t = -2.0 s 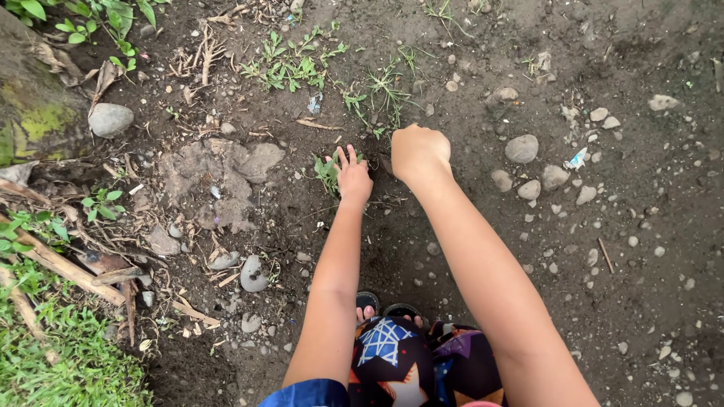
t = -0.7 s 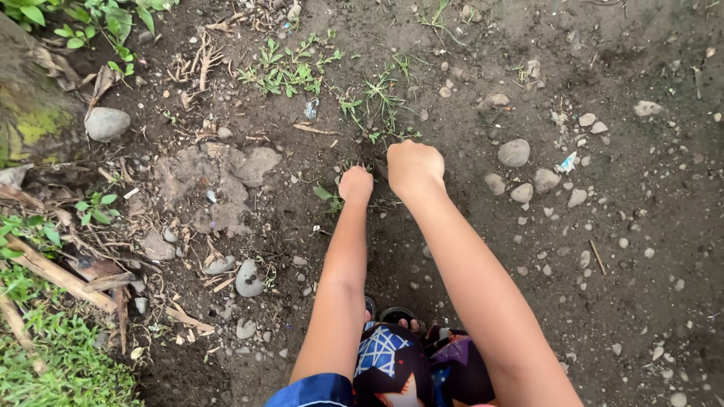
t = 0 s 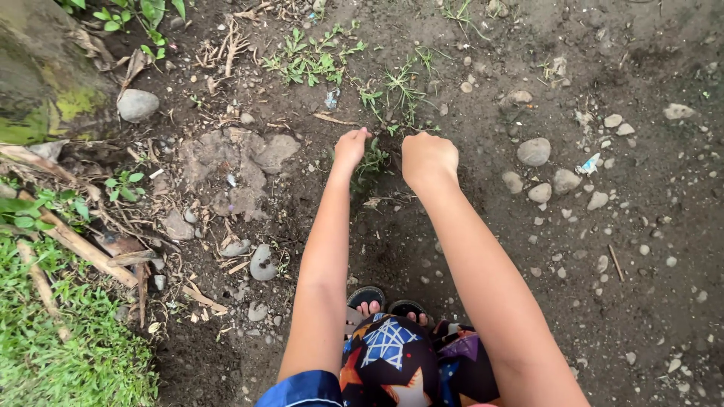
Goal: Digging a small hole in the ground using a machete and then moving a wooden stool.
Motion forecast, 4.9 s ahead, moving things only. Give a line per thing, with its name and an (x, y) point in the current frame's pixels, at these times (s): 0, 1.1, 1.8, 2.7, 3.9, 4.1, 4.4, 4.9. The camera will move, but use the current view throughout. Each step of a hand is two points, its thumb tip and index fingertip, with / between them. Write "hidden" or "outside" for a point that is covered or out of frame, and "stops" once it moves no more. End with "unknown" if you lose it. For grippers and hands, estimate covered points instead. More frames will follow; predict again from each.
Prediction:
machete with dark handle: (397, 162) hidden (412, 174) (407, 172) (435, 224) (417, 213) (423, 221) (434, 229)
small leafy green weed: (370, 163) (339, 171) (327, 164) stops
left hand: (364, 129)/(369, 136) (377, 150)/(377, 151) (363, 155)/(361, 152) (365, 157)/(358, 156) (360, 165)/(354, 154) (361, 167)/(355, 154) stops
right hand: (422, 166)/(420, 162) (414, 161)/(412, 160) (433, 193)/(440, 175) (429, 193)/(443, 177) (473, 270)/(473, 249) (444, 248)/(446, 232) (453, 259)/(442, 252) (467, 281)/(470, 256)

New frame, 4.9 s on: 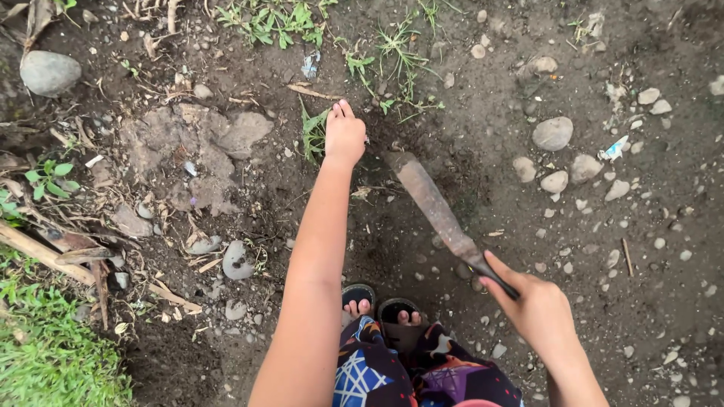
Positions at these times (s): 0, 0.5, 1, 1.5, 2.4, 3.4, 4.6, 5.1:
machete with dark handle: (445, 222) (433, 200) (423, 207) (436, 217) (463, 215) (442, 225) (421, 216) (409, 210)
right hand: (481, 283)/(484, 253) (464, 248)/(462, 229) (452, 255)/(453, 228) (475, 276)/(481, 247) (502, 275)/(504, 245) (486, 282)/(486, 255) (449, 266)/(448, 239) (435, 260)/(432, 239)

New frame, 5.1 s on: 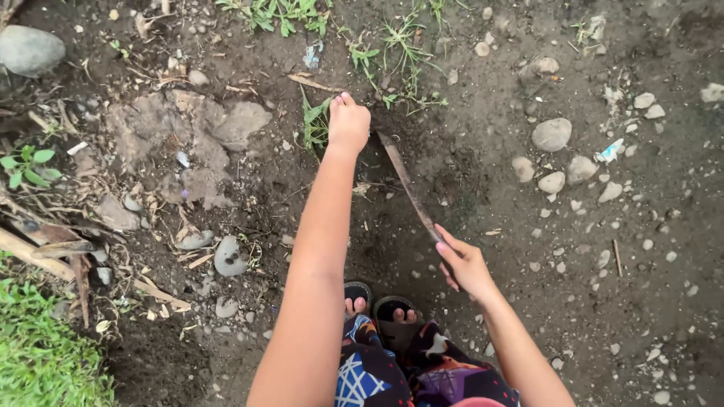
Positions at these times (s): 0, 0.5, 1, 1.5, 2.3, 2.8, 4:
machete with dark handle: (413, 197) (468, 214) (417, 189) (455, 208) (422, 193) (435, 215) (420, 198)
right hand: (439, 247)/(436, 226) (510, 281)/(509, 246) (443, 240)/(446, 214) (495, 276)/(500, 246) (448, 231)/(439, 220) (465, 264)/(466, 235) (450, 254)/(448, 225)

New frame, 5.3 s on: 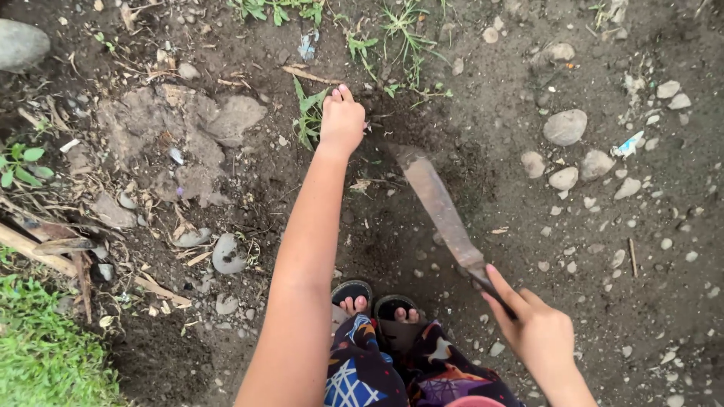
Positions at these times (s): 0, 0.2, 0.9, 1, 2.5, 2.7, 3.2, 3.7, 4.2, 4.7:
machete with dark handle: (449, 226) (426, 193) (449, 211) (451, 213) (418, 187) (417, 188) (449, 211) (403, 189) (454, 206) (410, 187)
left hand: (362, 128)/(348, 110) (361, 130)/(349, 111) (361, 125)/(351, 111) (362, 124)/(352, 111) (351, 119)/(350, 107) stops
right hand: (487, 298)/(491, 266) (452, 248)/(452, 218) (478, 278)/(484, 244) (485, 284)/(489, 250) (438, 241)/(443, 215) (434, 240)/(431, 218) (486, 278)/(489, 244) (414, 240)/(423, 214) (484, 279)/(492, 244) (429, 237)/(435, 211)

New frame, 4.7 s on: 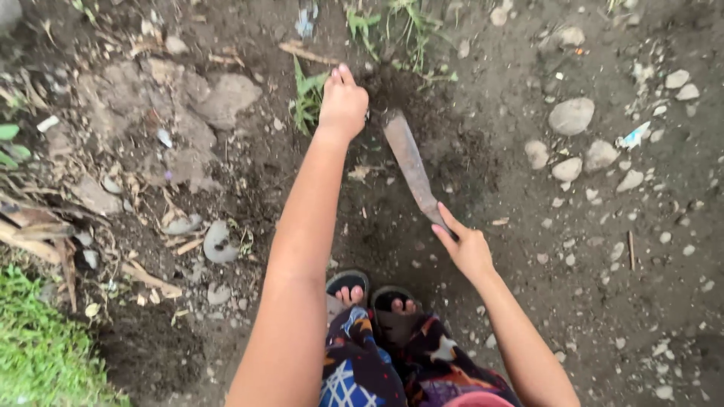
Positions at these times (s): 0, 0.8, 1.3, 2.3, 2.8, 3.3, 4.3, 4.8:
machete with dark handle: (416, 179) (557, 212) (478, 130) hidden hidden (461, 142) outside outside
small leafy green weed: (307, 97) (307, 90) (309, 101) (304, 100) (315, 129) (328, 163) hidden hidden
left hand: (352, 106)/(349, 93) (352, 101)/(349, 89) (367, 98)/(351, 84) (352, 100)/(344, 96) (355, 111)/(352, 107) (331, 136)/(327, 131) (50, 337)/(48, 339) (79, 323)/(74, 330)
right hand: (435, 230)/(441, 203) (610, 237)/(629, 230) (494, 114)/(535, 98) (485, 87)/(480, 87) (478, 100)/(472, 100) (481, 154)/(483, 143) outside outside

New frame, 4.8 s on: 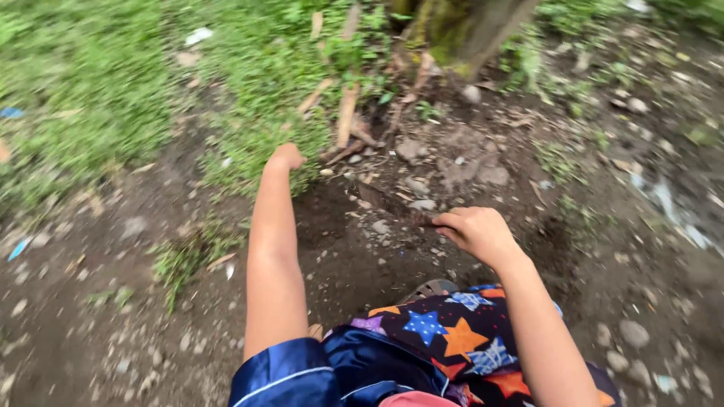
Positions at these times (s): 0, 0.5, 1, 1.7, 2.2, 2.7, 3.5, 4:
machete with dark handle: (404, 210) (520, 248) (645, 307) (687, 290) (713, 278) (709, 279) (699, 279) (696, 277)
left hand: (308, 160)/(295, 160) (441, 201)/(441, 200) (526, 241)/(531, 234) (577, 226)/(570, 221) (592, 236)/(594, 234) (571, 225)/(574, 227) (536, 245)/(538, 237) (559, 217)/(561, 216)
right hand: (441, 231)/(439, 221) (548, 278)/(550, 270) (667, 339)/(674, 330) (712, 303)/(716, 302) outside (719, 284)/outside (707, 289)/outside (703, 287)/outside

